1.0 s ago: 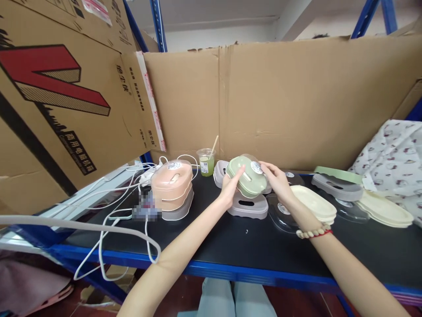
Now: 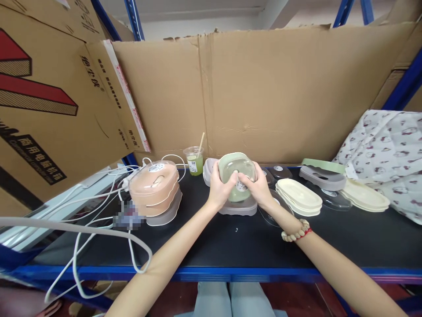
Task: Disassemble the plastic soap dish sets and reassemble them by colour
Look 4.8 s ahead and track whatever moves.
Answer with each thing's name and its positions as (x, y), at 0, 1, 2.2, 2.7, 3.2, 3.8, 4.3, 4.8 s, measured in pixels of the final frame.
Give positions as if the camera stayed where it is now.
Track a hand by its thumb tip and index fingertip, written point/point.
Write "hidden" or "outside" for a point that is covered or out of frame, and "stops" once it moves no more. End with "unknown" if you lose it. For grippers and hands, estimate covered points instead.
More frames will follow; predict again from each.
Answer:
green soap dish with cream base: (237, 176) (238, 172) (203, 213) (197, 195) stops
small clear lid with sticker: (238, 180) (238, 168) (203, 209) (197, 190) stops
lilac slotted soap tray: (238, 207) (238, 207) (238, 207) (246, 203) (235, 200) (241, 203) (243, 209) (242, 181)
cream soap dish base: (299, 195) (299, 195) (299, 195) (294, 195) (297, 187) (271, 164) (265, 166) (246, 179)
left hand: (237, 169)/(229, 163) (234, 165)/(235, 172) (217, 221)/(213, 203) (246, 215)/(243, 195) (257, 211)/(247, 188) (217, 189)/(221, 185) (231, 201)/(226, 198) (243, 161)/(247, 156)
right hand: (235, 172)/(241, 164) (235, 168)/(235, 169) (252, 171)/(250, 168) (277, 183)/(280, 180) (281, 174)/(293, 175) (263, 155)/(271, 153) (267, 153)/(266, 152) (250, 157)/(235, 164)

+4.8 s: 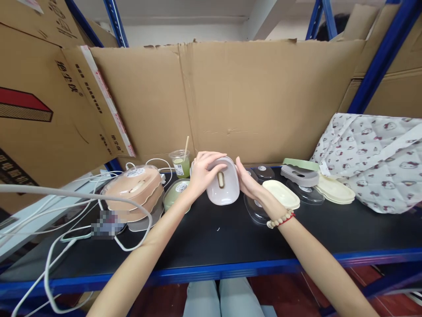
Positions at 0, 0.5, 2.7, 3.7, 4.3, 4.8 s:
clear lid with sticker: (263, 173) (263, 173) (263, 172) (223, 177) (224, 186) (225, 190)
left hand: (223, 162)/(227, 158) (219, 165)/(215, 172) (210, 171)/(222, 172) (216, 168)/(215, 167) (222, 169)/(216, 170) (229, 177)/(221, 164)
right hand: (228, 158)/(216, 165) (220, 172)/(223, 165) (256, 174)/(260, 171) (219, 195)/(222, 164) (226, 182)/(229, 171) (224, 181)/(231, 164)

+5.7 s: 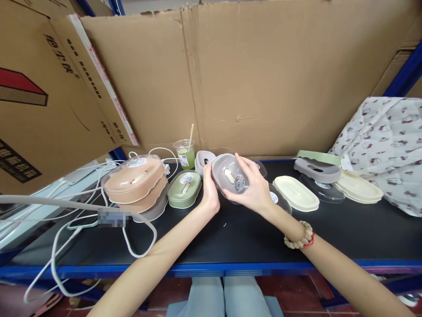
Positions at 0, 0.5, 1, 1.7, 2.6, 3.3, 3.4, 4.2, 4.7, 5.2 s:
lilac slotted soap tray: (229, 176) (230, 174) (237, 177) (232, 190) (212, 205) (213, 210) stops
clear lid with sticker: (234, 179) (234, 178) (238, 184) (231, 184) (212, 200) (212, 205) stops
lilac slotted soap tray: hidden hidden hidden (241, 168) (236, 171) (224, 169) (225, 171) (232, 171) (235, 180) (242, 167)
cream soap dish base: (297, 193) (297, 193) (297, 193) (297, 193) (297, 193) (292, 194) (293, 193) (274, 155) (235, 180) (240, 168)
left hand: (210, 163)/(217, 161) (235, 167)/(222, 157) (239, 177)/(223, 156) (213, 152)/(215, 152) (227, 178)/(223, 168) (216, 154)/(217, 161) (213, 154)/(219, 162) (214, 153)/(229, 163) (223, 157)/(224, 160) (239, 164)/(234, 174)
right hand: (225, 190)/(232, 153) (224, 187)/(234, 151) (240, 175)/(240, 173) (230, 176)/(226, 174) (246, 181)/(238, 176) (268, 173)/(277, 175) (273, 174)/(285, 177) (266, 150)/(273, 150) (240, 176)/(240, 157) (242, 167)/(242, 160)

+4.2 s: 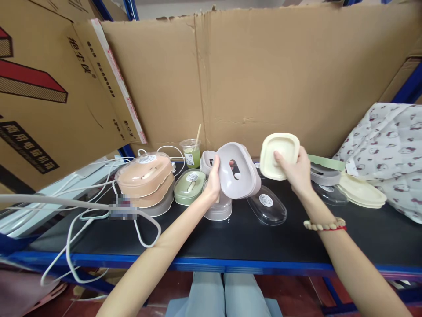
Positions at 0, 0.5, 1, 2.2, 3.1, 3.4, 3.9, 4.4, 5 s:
lilac slotted soap tray: (237, 171) (241, 179) (248, 167) (233, 171) (230, 169) (231, 171) (234, 175) (238, 176) (239, 172)
cream soap dish base: (280, 157) (242, 178) (247, 167) (233, 170) hidden hidden hidden hidden hidden
clear lid with sticker: (267, 205) (267, 205) (267, 205) (268, 204) (272, 197) (274, 174) (282, 171) (279, 165) (248, 174)
left hand: (221, 153)/(235, 163) (230, 157)/(231, 159) (246, 164)/(240, 174) (221, 158)/(225, 163) (218, 153)/(221, 158) (217, 156)/(220, 159) (221, 159)/(224, 161) (230, 157)/(232, 161) (247, 169)/(237, 158)
right hand: (272, 152)/(279, 152) (247, 176)/(246, 157) (248, 167)/(248, 160) (248, 174)/(250, 174) (249, 200)/(262, 180) (262, 183)/(271, 167) (267, 170)/(276, 164) (266, 158)/(271, 149) (252, 169)/(251, 151)

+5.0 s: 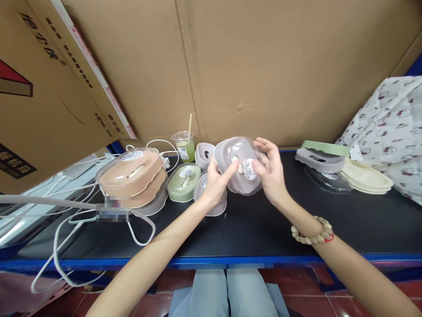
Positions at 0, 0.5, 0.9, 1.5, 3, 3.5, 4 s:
lilac slotted soap tray: (234, 165) (238, 170) (241, 177) (244, 181) (252, 156) (253, 155) (244, 166)
clear lid with sticker: (244, 166) (241, 177) (243, 183) (246, 186) (260, 155) (262, 154) (251, 166)
left hand: (242, 161)/(232, 149) (248, 165)/(231, 157) (248, 169)/(238, 153) (248, 164)/(232, 151) (62, 197)/(80, 186) (39, 190)/(76, 184) (251, 235)/(251, 215)
right hand: (248, 161)/(248, 141) (235, 183)/(248, 161) (246, 166)/(245, 161) (247, 160)/(246, 155) (266, 130)/(260, 138) (267, 130)/(259, 137) (251, 141)/(247, 147)

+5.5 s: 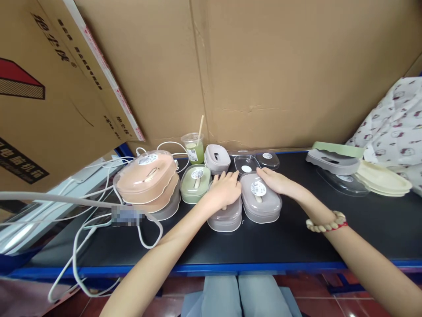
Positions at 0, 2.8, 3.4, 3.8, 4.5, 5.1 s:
lilac slotted soap tray: (261, 200) (268, 211) stops
clear lid with sticker: (260, 193) (267, 203) stops
lilac slotted soap tray: (333, 163) (333, 163) (321, 176) (329, 156) (255, 156) (291, 178)
cream soap dish base: (383, 178) (376, 177) (402, 164) outside (260, 150) (269, 161)
clear lid with sticker: (345, 182) (301, 210) (308, 220) stops
left hand: (237, 180)/(237, 173) (342, 242)/(323, 229) (295, 174)/(287, 161) (306, 156)/(284, 146) (245, 152)/(233, 137) (280, 195)/(250, 182)
right hand: (250, 170)/(257, 178) (346, 183)/(387, 177) unknown

